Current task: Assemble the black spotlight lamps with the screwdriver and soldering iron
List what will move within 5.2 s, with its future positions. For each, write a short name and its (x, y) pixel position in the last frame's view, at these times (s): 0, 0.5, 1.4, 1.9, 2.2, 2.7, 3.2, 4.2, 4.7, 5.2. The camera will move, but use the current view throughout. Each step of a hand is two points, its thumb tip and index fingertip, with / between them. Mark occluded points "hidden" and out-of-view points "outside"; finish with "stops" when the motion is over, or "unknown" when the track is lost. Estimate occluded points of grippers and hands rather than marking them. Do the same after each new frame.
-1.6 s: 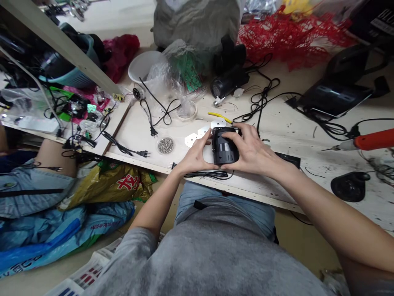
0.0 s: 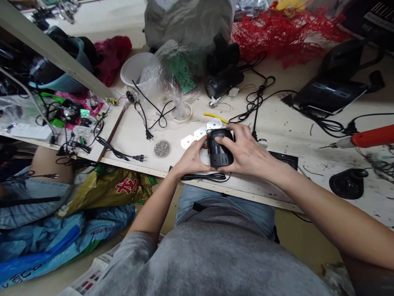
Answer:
black spotlight lamp with power cord: (219, 149) (219, 149) (212, 147) (210, 143) (210, 143) (218, 153) (234, 150) (234, 162) stops
orange electric screwdriver: (371, 137) (371, 137) (371, 137) (371, 137) (371, 137) (371, 137) (371, 137) outside hidden hidden
left hand: (215, 169)/(210, 133) (216, 168)/(210, 130) (211, 142)/(205, 136) (199, 125)/(207, 129) (203, 129)/(207, 131) (224, 164)/(215, 134) (241, 166)/(226, 132) (233, 173)/(236, 151) (231, 175)/(236, 156) (230, 175)/(235, 157)
right hand: (217, 166)/(215, 140) (217, 167)/(214, 142) (209, 162)/(219, 144) (214, 156)/(225, 146) (230, 153)/(227, 155) (238, 160)/(250, 139) (242, 143)/(241, 140) (383, 114)/outside unknown

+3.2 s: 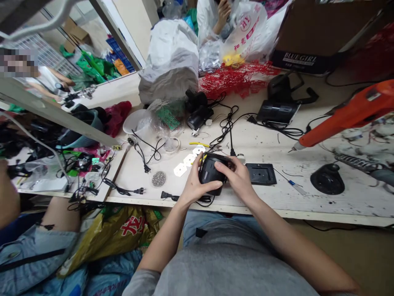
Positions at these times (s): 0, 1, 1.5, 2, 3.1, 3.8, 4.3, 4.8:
black spotlight lamp with power cord: (214, 169) (215, 180) (215, 181) (214, 181) (216, 182) (216, 183) (209, 184) (215, 181)
orange electric screwdriver: (348, 117) (317, 128) hidden hidden (229, 162) (208, 166) (194, 169) (195, 210)
left hand: (220, 182)/(205, 156) (217, 190)/(215, 170) (217, 192)/(217, 174) (217, 192)/(217, 175) (216, 194)/(210, 166) (214, 195)/(209, 167) (215, 194)/(211, 171) (215, 191)/(212, 175)
right hand: (215, 163)/(219, 160) (284, 129)/(311, 107) unknown

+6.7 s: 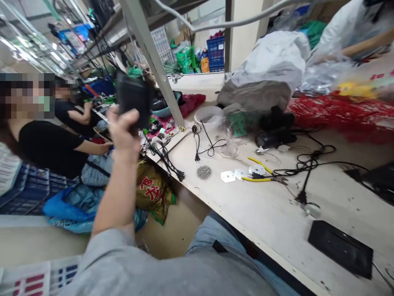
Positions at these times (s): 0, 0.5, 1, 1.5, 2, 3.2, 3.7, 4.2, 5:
black spotlight lamp with power cord: (134, 100) (149, 115) (158, 125) stops
black spotlight lamp with power cord: (274, 138) (274, 138) (274, 138) (282, 133) (281, 94) (262, 114) (258, 192) (280, 205) (281, 211)

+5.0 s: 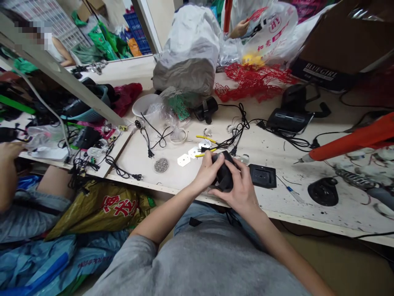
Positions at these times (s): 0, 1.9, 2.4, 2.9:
orange electric screwdriver: (354, 141) (301, 142) (287, 169) (270, 177)
right hand: (210, 186)/(225, 160) (350, 156)/(269, 131) (317, 195)/(252, 159) (250, 174)/(238, 168)

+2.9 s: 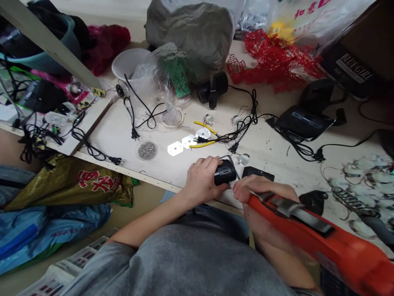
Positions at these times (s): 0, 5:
orange electric screwdriver: (320, 238) (289, 274)
black spotlight lamp with power cord: (224, 171) (218, 182)
left hand: (224, 182)/(221, 163) (218, 197)/(209, 176)
right hand: (265, 199)/(249, 186) (267, 240)/(247, 216)

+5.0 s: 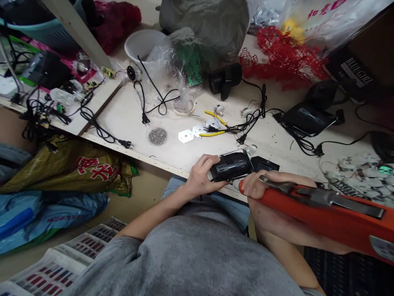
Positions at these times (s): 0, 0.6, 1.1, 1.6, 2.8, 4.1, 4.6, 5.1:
orange electric screwdriver: (329, 215) (317, 207) (366, 179) (376, 157) stops
black spotlight lamp with power cord: (230, 167) (230, 165) (229, 161) (231, 162) (223, 163) (225, 159) stops
black curved lamp cover: hidden hidden hidden hidden (242, 158) (266, 128) stops
left hand: (229, 181)/(222, 161) (226, 180)/(220, 161) (232, 177)/(218, 159) (226, 179)/(218, 158) (220, 175)/(214, 149) unknown
right hand: (300, 199)/(282, 180) (249, 186)/(246, 175) outside (264, 173)/(291, 153) (232, 167)/(254, 137) (245, 184)/(240, 183) (243, 175)/(240, 175) (233, 166)/(231, 167)

